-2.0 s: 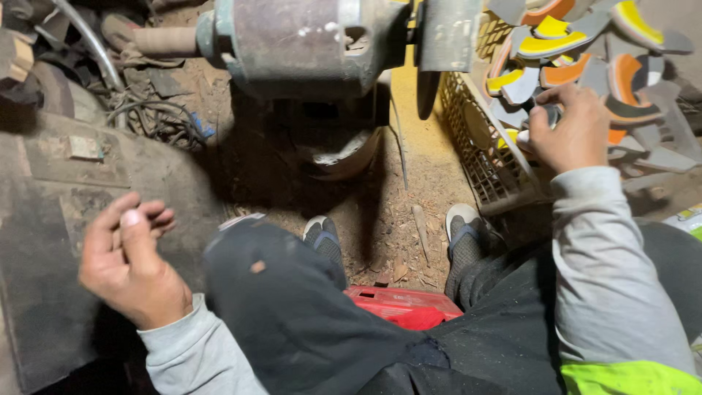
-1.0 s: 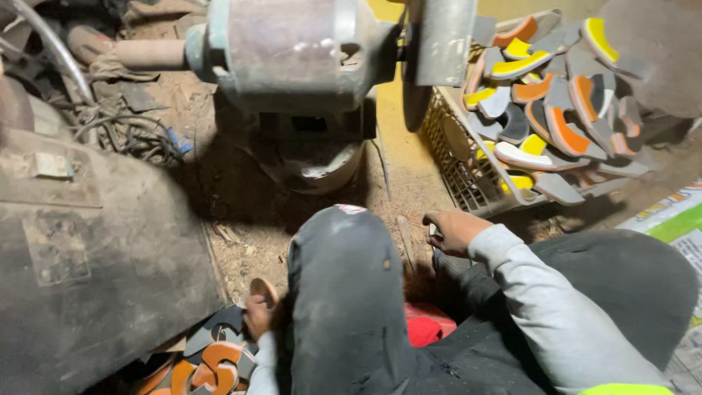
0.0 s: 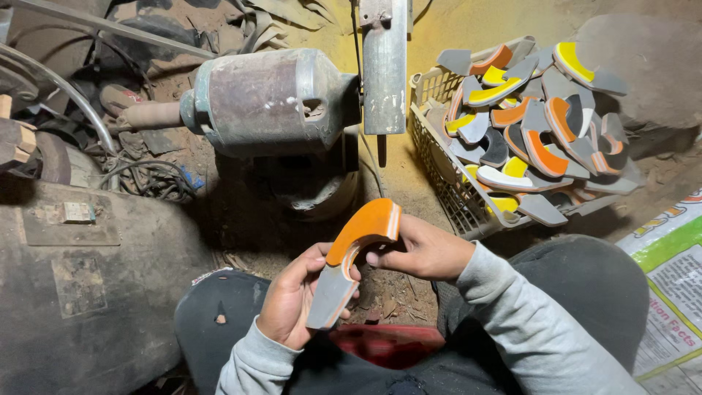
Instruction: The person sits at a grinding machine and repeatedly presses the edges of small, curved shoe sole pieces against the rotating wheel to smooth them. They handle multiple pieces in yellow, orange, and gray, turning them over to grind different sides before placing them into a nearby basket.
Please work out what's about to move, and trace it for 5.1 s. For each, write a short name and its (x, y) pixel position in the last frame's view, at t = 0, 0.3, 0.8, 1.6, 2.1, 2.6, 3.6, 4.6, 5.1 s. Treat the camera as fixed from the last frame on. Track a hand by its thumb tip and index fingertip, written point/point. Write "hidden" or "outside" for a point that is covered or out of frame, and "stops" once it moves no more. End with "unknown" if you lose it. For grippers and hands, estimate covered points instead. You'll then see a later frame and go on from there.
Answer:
orange and gray curved sole piece: (349, 248) (380, 228) (436, 204) (423, 188) (424, 197) (424, 195) (417, 195) (424, 197) (418, 187)
left hand: (320, 256)/(343, 247) (369, 246)/(365, 227) (445, 236)/(422, 211) (436, 201)/(444, 206) (440, 212)/(442, 216) (439, 213)/(445, 218) (418, 226)/(412, 225) (439, 215)/(444, 216) (454, 230)/(437, 212)
right hand: (371, 264)/(353, 239) (408, 206)/(395, 196) (424, 164)/(417, 167) (398, 135)/(403, 136) (400, 149)/(401, 152) (401, 146)/(401, 146) (423, 165)/(410, 160) (401, 149)/(405, 149) (413, 186)/(407, 161)

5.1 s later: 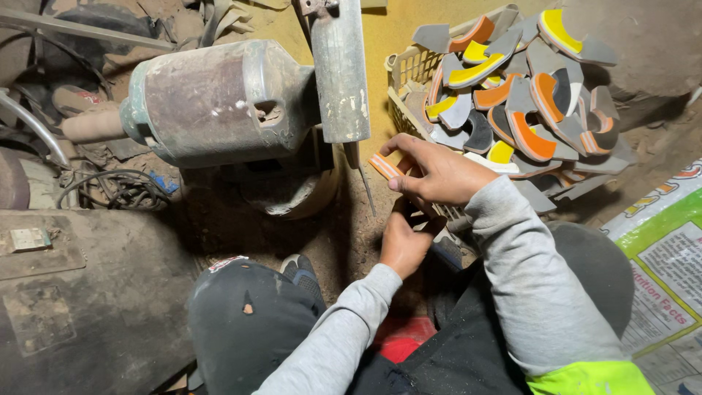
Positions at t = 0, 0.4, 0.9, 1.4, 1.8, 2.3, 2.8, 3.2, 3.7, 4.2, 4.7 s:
orange and gray curved sole piece: (399, 181) (388, 174) (383, 168) (383, 166) (380, 163) (380, 172) (386, 181) (385, 179) (380, 172) stops
left hand: (440, 223)/(422, 205) (449, 206)/(440, 186) (452, 200)/(444, 185) (453, 199)/(447, 188) (447, 200)/(443, 185) (431, 216)/(431, 192) (412, 209)/(419, 199) (395, 205)/(405, 196) (381, 194)/(399, 189) (376, 189)/(397, 184) (373, 184)/(397, 181)
right hand: (392, 184)/(384, 156) (388, 183)/(372, 146) (384, 179)/(377, 141) (382, 177)/(377, 139) (377, 169)/(377, 141) (383, 150)/(373, 134) (382, 145)/(382, 133) (378, 142)/(384, 129) (370, 132)/(386, 123) stops

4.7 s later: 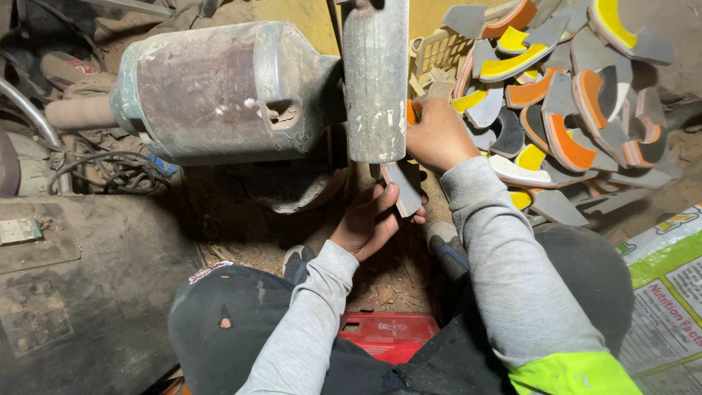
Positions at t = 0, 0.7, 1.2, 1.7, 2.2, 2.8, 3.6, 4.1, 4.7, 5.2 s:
orange and gray curved sole piece: (397, 170) (396, 171) (401, 170) (441, 188) (433, 185) (403, 160) (397, 168) (399, 164) (428, 200) (423, 194)
left hand: (390, 187)/(414, 182) (401, 205)/(414, 196) (440, 223)/(444, 197) (440, 228)/(409, 201) (461, 222)/(441, 203) (465, 213)/(455, 194) (402, 198)/(408, 196) (392, 177)/(409, 179) (446, 242)/(429, 216) (461, 231)/(466, 224)
right hand: (389, 122)/(411, 114) (397, 135)/(406, 113) (401, 156)/(396, 123) (445, 167)/(414, 159) (417, 168)/(407, 152) (396, 160)/(392, 142) (399, 146)/(392, 123) (395, 130)/(392, 112) (441, 183)/(435, 179) (416, 184)/(433, 169)

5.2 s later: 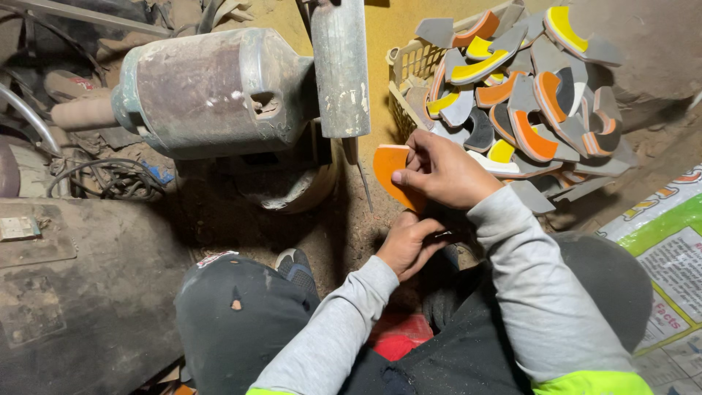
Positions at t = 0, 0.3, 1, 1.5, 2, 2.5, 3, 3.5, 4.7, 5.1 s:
orange and gray curved sole piece: (404, 189) (385, 167) (380, 162) (381, 161) (381, 163) (378, 166) (376, 164) (374, 160) (403, 174) (395, 166)
left hand: (441, 223)/(446, 217) (444, 195)/(454, 181) (447, 191)/(458, 181) (443, 187)/(455, 176) (430, 204)/(441, 178) (412, 199)/(420, 178) (389, 193)/(397, 176) (382, 184)/(384, 171) (420, 217)/(414, 203) (412, 202)/(416, 201)
right hand: (396, 178)/(412, 164) (392, 171)/(398, 142) (393, 160)/(388, 132) (389, 157)/(390, 126) (385, 149)/(394, 126) (385, 143)/(398, 120) (385, 131)/(399, 122) (375, 119)/(400, 109) (411, 158)/(400, 148) (400, 141)/(401, 130)

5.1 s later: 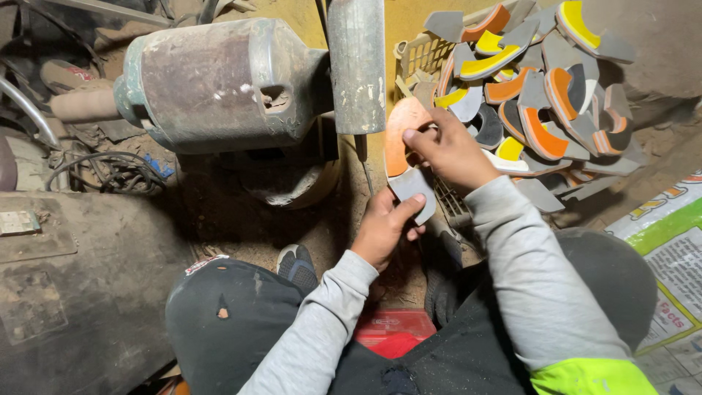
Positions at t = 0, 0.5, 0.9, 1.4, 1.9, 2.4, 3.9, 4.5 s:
orange and gray curved sole piece: (403, 162) (382, 154) (386, 153) (381, 152) (401, 169) (406, 184) (390, 152) (390, 154)
left hand: (420, 199)/(423, 198) (396, 176)/(402, 182) (395, 163)/(400, 170) (397, 177)/(407, 185) (454, 192)/(469, 199) (420, 213)/(416, 203) (457, 160)/(470, 150) (453, 186)/(460, 175)
right hand: (408, 137)/(409, 125) (385, 112)/(403, 108) (382, 103)/(404, 96) (382, 114)/(402, 107) (391, 151)/(391, 124) (418, 184)/(409, 165) (397, 154)/(395, 128) (392, 142)/(400, 120)

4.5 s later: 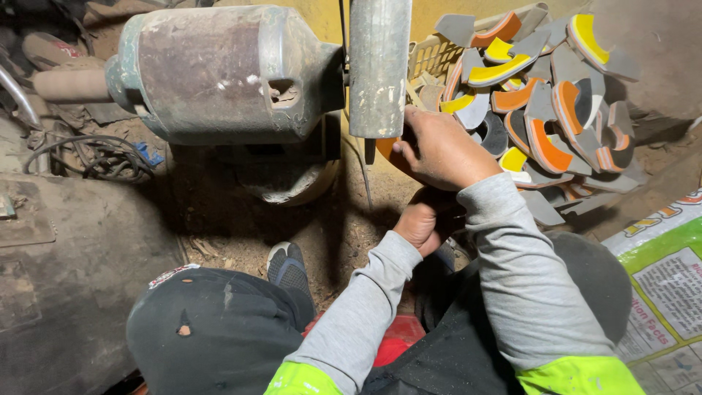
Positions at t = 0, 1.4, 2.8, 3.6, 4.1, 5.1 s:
orange and gray curved sole piece: (393, 157) (391, 161) (390, 165) (391, 151) (420, 212) (407, 224)
left hand: (454, 193)/(462, 182) (461, 212)/(469, 194) (406, 198)/(414, 194) (393, 169)/(407, 168) (464, 247)/(472, 241) (382, 267)/(383, 220)
right hand: (396, 144)/(406, 122) (401, 155)/(403, 129) (393, 119)/(412, 116) (388, 93)/(419, 94) (416, 185)/(413, 177) (433, 209)/(402, 188)

